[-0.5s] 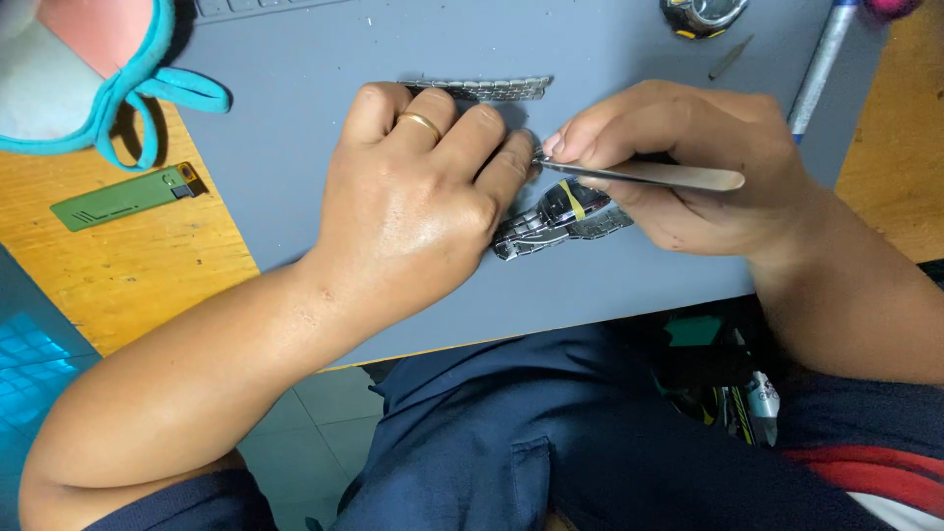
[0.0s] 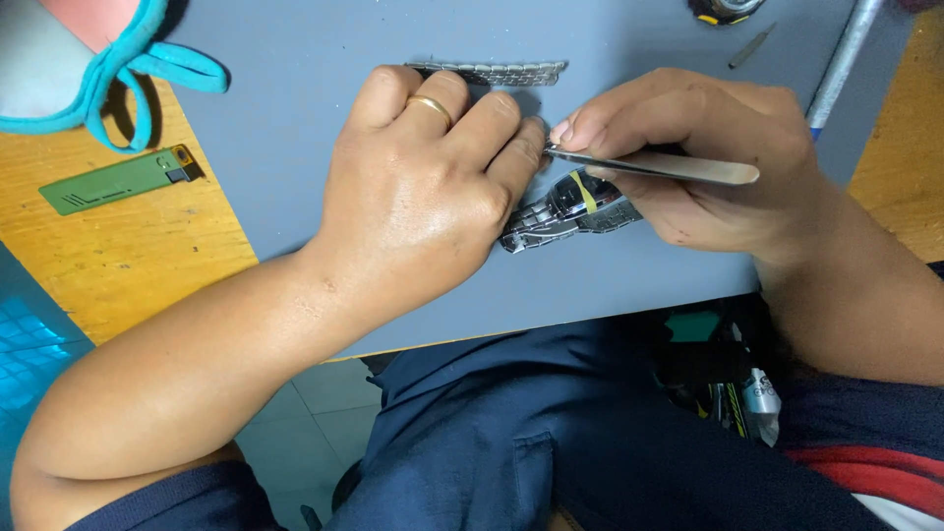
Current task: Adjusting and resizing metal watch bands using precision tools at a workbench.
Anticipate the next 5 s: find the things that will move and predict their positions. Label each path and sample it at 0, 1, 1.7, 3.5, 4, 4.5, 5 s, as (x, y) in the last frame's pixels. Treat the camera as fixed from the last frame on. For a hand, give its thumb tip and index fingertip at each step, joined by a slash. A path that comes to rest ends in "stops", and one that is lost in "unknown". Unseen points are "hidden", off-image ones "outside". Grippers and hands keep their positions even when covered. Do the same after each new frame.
metal tweezers: (655, 165) (654, 177) (666, 173) (770, 51) (556, 162) (613, 128) (631, 175)
silver metal link watch band: (487, 72) (487, 72) (487, 72) (489, 89) (449, 91) (423, 117) (393, 79)
short metal band link section: (547, 148) (551, 150) (554, 156) (566, 143) hidden hidden hidden
left hand: (527, 139)/(534, 101) (517, 140)/(515, 138) (523, 153)/(530, 125) (519, 151)/(590, 94) (371, 106)/(389, 54) (459, 257)/(482, 235) (545, 213)/(564, 192)
right hand: (579, 180)/(602, 150) (585, 162)/(608, 166) (594, 173)/(624, 152) outside (543, 174)/(543, 135) (586, 162)/(591, 141) (596, 217)/(590, 190)

